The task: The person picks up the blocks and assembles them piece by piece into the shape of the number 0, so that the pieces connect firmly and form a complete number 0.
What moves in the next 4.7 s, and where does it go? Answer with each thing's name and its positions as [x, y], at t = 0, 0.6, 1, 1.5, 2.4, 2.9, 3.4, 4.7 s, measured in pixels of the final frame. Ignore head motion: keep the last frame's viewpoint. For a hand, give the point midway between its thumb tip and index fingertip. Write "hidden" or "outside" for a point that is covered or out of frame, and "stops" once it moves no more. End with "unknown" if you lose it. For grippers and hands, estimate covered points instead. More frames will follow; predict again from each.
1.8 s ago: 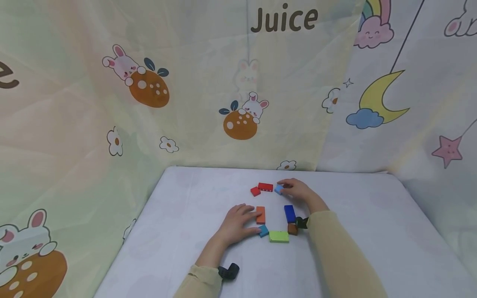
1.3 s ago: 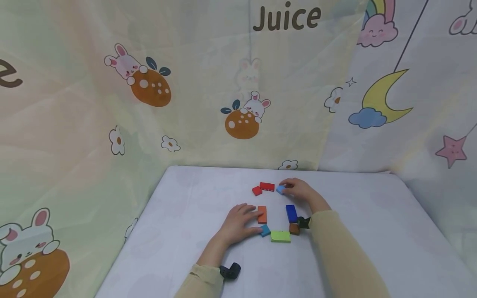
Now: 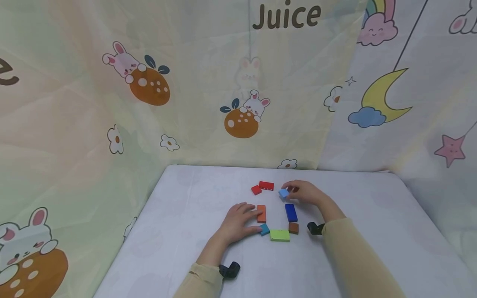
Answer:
right hand: [286, 194] [288, 198] [288, 197] [288, 197] [288, 195] [289, 201] [290, 205] [290, 205]

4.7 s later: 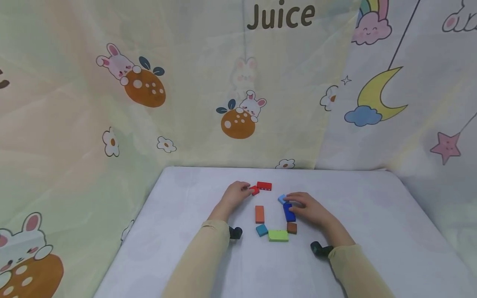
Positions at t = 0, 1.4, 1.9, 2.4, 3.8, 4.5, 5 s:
small red square block: [255, 190] [256, 194] [260, 200] stops
left hand: [253, 189] [257, 195] [261, 200] [260, 198] [261, 201] [262, 208] [262, 209]

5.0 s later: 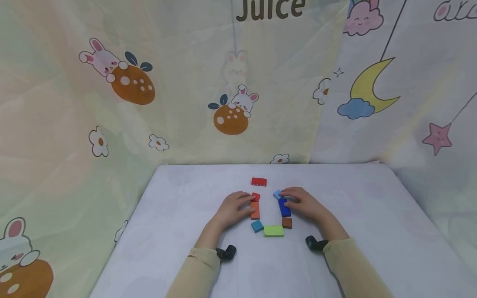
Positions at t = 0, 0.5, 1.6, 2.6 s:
red rectangular block: [259, 181] [259, 181] [259, 181] [264, 190]
right hand: [283, 199] [282, 184] [267, 182] [273, 189]

